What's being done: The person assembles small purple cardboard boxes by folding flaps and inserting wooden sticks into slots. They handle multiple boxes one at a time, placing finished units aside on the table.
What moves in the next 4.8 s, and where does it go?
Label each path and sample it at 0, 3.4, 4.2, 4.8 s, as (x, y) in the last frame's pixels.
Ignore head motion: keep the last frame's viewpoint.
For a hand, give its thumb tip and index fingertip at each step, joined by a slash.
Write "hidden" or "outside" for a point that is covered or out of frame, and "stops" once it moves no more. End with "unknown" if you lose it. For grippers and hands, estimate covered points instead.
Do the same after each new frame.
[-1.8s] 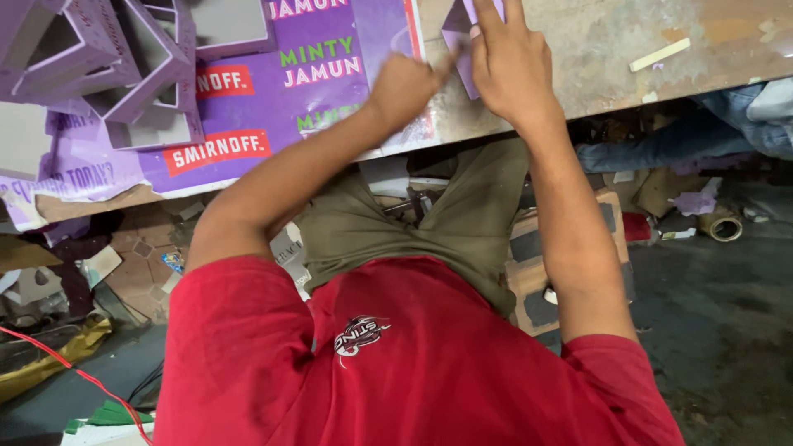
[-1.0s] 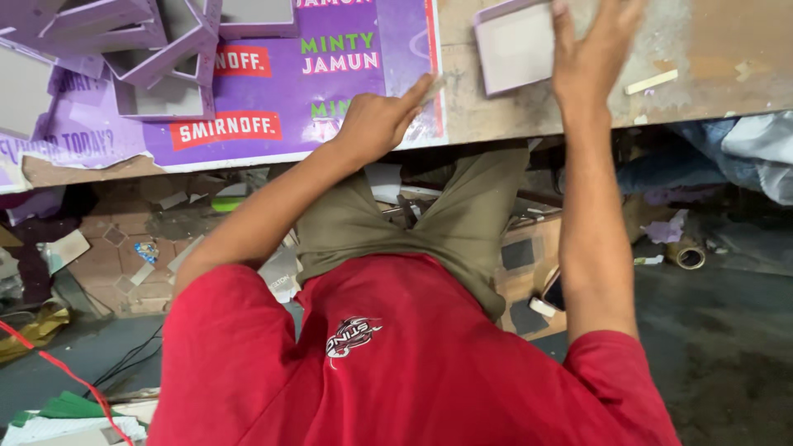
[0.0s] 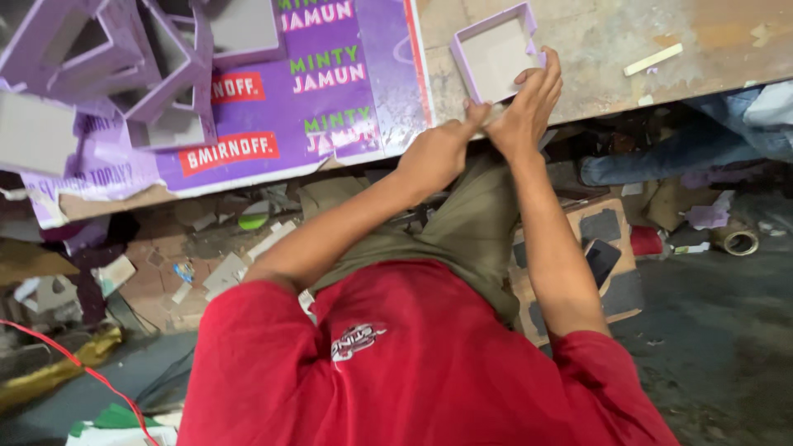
flat pale wooden stick tool: (491, 115) outside (403, 111) (419, 98)
small purple cardboard box: hidden outside (470, 82) (469, 90)
left hand: (466, 139)/(492, 98) outside (395, 130)/(396, 111) (398, 122)/(420, 86)
right hand: (472, 95)/(524, 75) outside (496, 73)/(508, 64) (494, 96)/(492, 19)

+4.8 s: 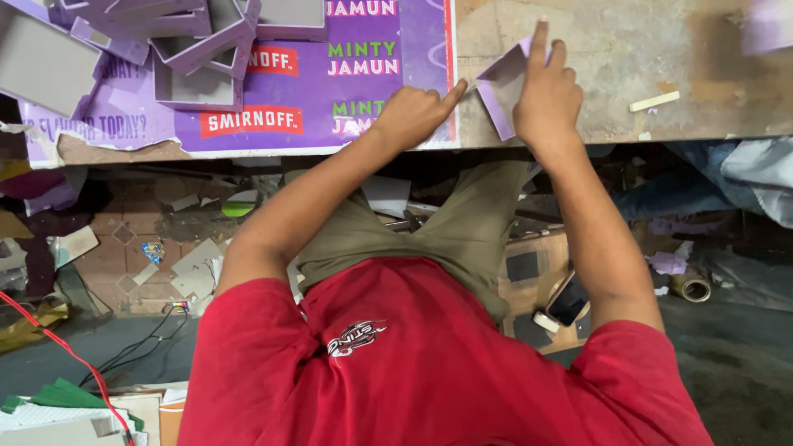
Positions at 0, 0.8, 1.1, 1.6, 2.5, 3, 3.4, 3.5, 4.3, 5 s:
flat pale wooden stick tool: (460, 85) (474, 77) (491, 124) (470, 116) (513, 87) (484, 13) (472, 19) (468, 21) (440, 34) (466, 102)
small purple cardboard box: (511, 87) (500, 75) (503, 70) (522, 74) (491, 63) (486, 73) (481, 64) (482, 64) (494, 63) (476, 80)
left hand: (432, 107)/(462, 75) (461, 99)/(479, 65) (466, 128)/(500, 108) (449, 135)/(464, 109) (494, 88)/(517, 61) (482, 54)/(514, 12) unknown
right hand: (533, 96)/(549, 20) (505, 73)/(509, 19) (498, 66)/(513, 11) (559, 37)/(562, 35) (515, 92)/(501, 79) (507, 97)/(494, 78) (507, 91)/(492, 71) (507, 89)/(491, 69) (463, 107)/(483, 76) (451, 123)/(488, 113)

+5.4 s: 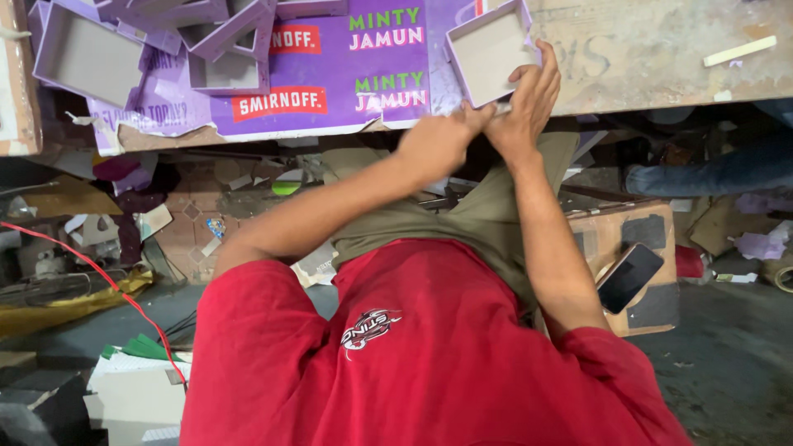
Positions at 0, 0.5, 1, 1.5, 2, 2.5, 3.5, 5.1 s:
flat pale wooden stick tool: (496, 110) (467, 88) (480, 101) (447, 18) (487, 119) (485, 119) (464, 77) hidden
left hand: (460, 137)/(487, 98) (454, 98)/(461, 70) (465, 115)/(476, 88) (433, 32)/(443, 4) (471, 131)/(484, 108) (471, 128)/(483, 102) (455, 94)/(460, 68) unknown
right hand: (467, 98)/(516, 79) (464, 102)/(516, 79) (467, 103)/(517, 77) (465, 100)/(517, 77) (465, 93)/(518, 78) (464, 93)/(519, 78) (469, 97)/(520, 75) (455, 110)/(527, 47)

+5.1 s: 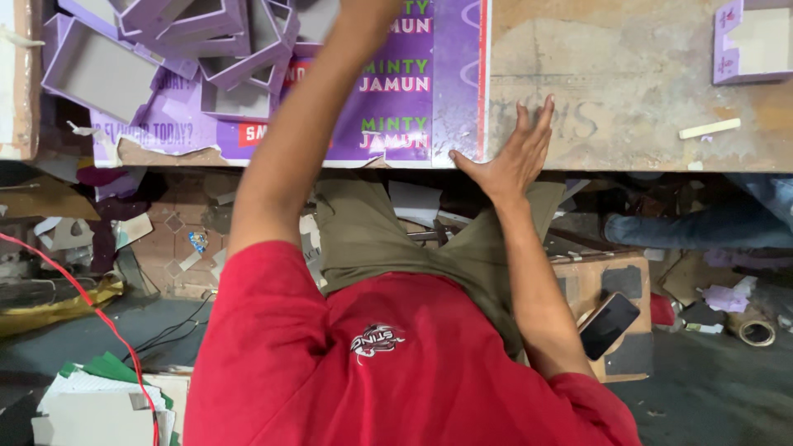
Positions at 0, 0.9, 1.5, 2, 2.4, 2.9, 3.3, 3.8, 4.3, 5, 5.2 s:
flat pale wooden stick tool: hidden (442, 10) (447, 15) (470, 78) (490, 84) (488, 89) (506, 123) (499, 136) (477, 75) (507, 164) (505, 136)
small purple cardboard box: hidden hidden (510, 58) (521, 80) (525, 81) (522, 81) (522, 73) (520, 80) (525, 98) stops

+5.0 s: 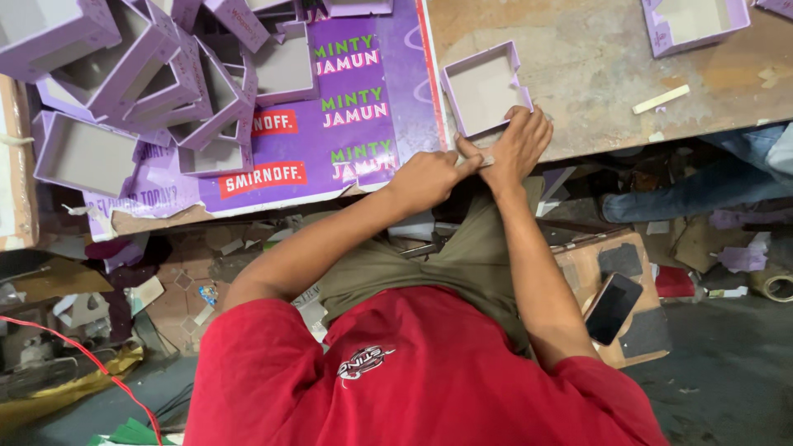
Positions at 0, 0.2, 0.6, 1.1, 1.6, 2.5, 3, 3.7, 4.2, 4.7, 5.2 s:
flat pale wooden stick tool: (481, 160) (472, 133) (461, 116) (465, 122) (414, 39) (490, 69) (463, 56) (478, 121) (408, 53) outside (386, 124)
small purple cardboard box: (486, 89) (488, 89) (486, 86) (483, 89) (487, 85) (484, 102) (487, 106) (477, 104) hidden hidden hidden
small purple cardboard box: (694, 22) (694, 22) (694, 22) (694, 22) (694, 22) (694, 22) (694, 22) (694, 22) (570, 24) (533, 60) (505, 80)
left hand: (448, 174)/(476, 149) (446, 155)/(469, 122) (452, 126)/(465, 96) (456, 133)/(472, 104) (399, 62)/(413, 29) (463, 93)/(492, 58) (455, 88)/(475, 55) (483, 152)/(488, 92) unknown
right hand: (465, 133)/(511, 114) (464, 130)/(512, 113) (458, 127)/(512, 108) (458, 131)/(510, 109) (459, 138)/(511, 97) (506, 126)/(490, 110) (508, 131)/(493, 114) (498, 136)/(482, 126) (544, 82)/(581, 40) (530, 100)/(542, 92) (539, 80)/(546, 49)

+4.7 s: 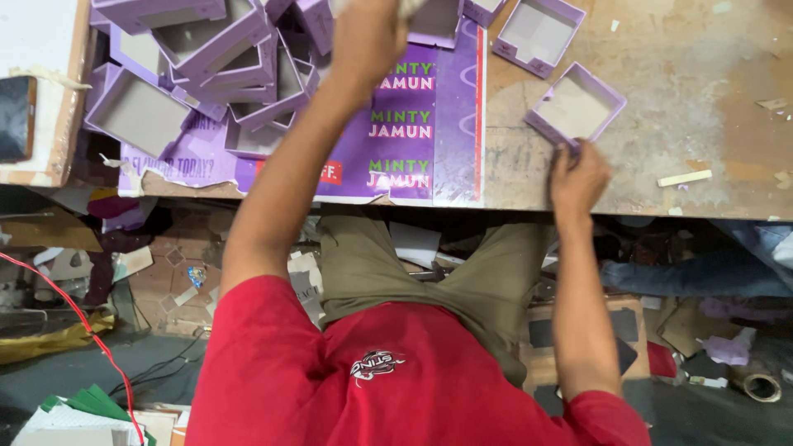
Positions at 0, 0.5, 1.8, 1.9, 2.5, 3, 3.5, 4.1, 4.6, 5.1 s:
flat pale wooden stick tool: (409, 7) (421, 140) hidden hidden hidden (510, 169) (481, 133) (502, 178) (498, 135) (518, 202)
small purple cardboard box: (576, 108) (543, 121) (511, 148) (509, 146) (506, 137) (508, 131) (512, 133) (531, 147) (535, 163) (534, 159)
left hand: (401, 18)/(396, 3) (423, 155)/(420, 138) (494, 188)/(507, 166) (501, 198)/(513, 175) (490, 181)/(500, 158) (499, 182)/(514, 161) (473, 146)/(491, 121) (488, 192)/(501, 164) (480, 149)/(508, 123) (485, 211)/(516, 192)
right hand: (563, 145)/(577, 139) (575, 127)/(588, 99) (537, 140)/(535, 118) (535, 139)/(535, 117) (526, 135)/(532, 108) (527, 134)/(531, 109) (529, 134)/(531, 111) (589, 129)/(601, 111) (497, 192)/(571, 155) (503, 182)/(557, 161)

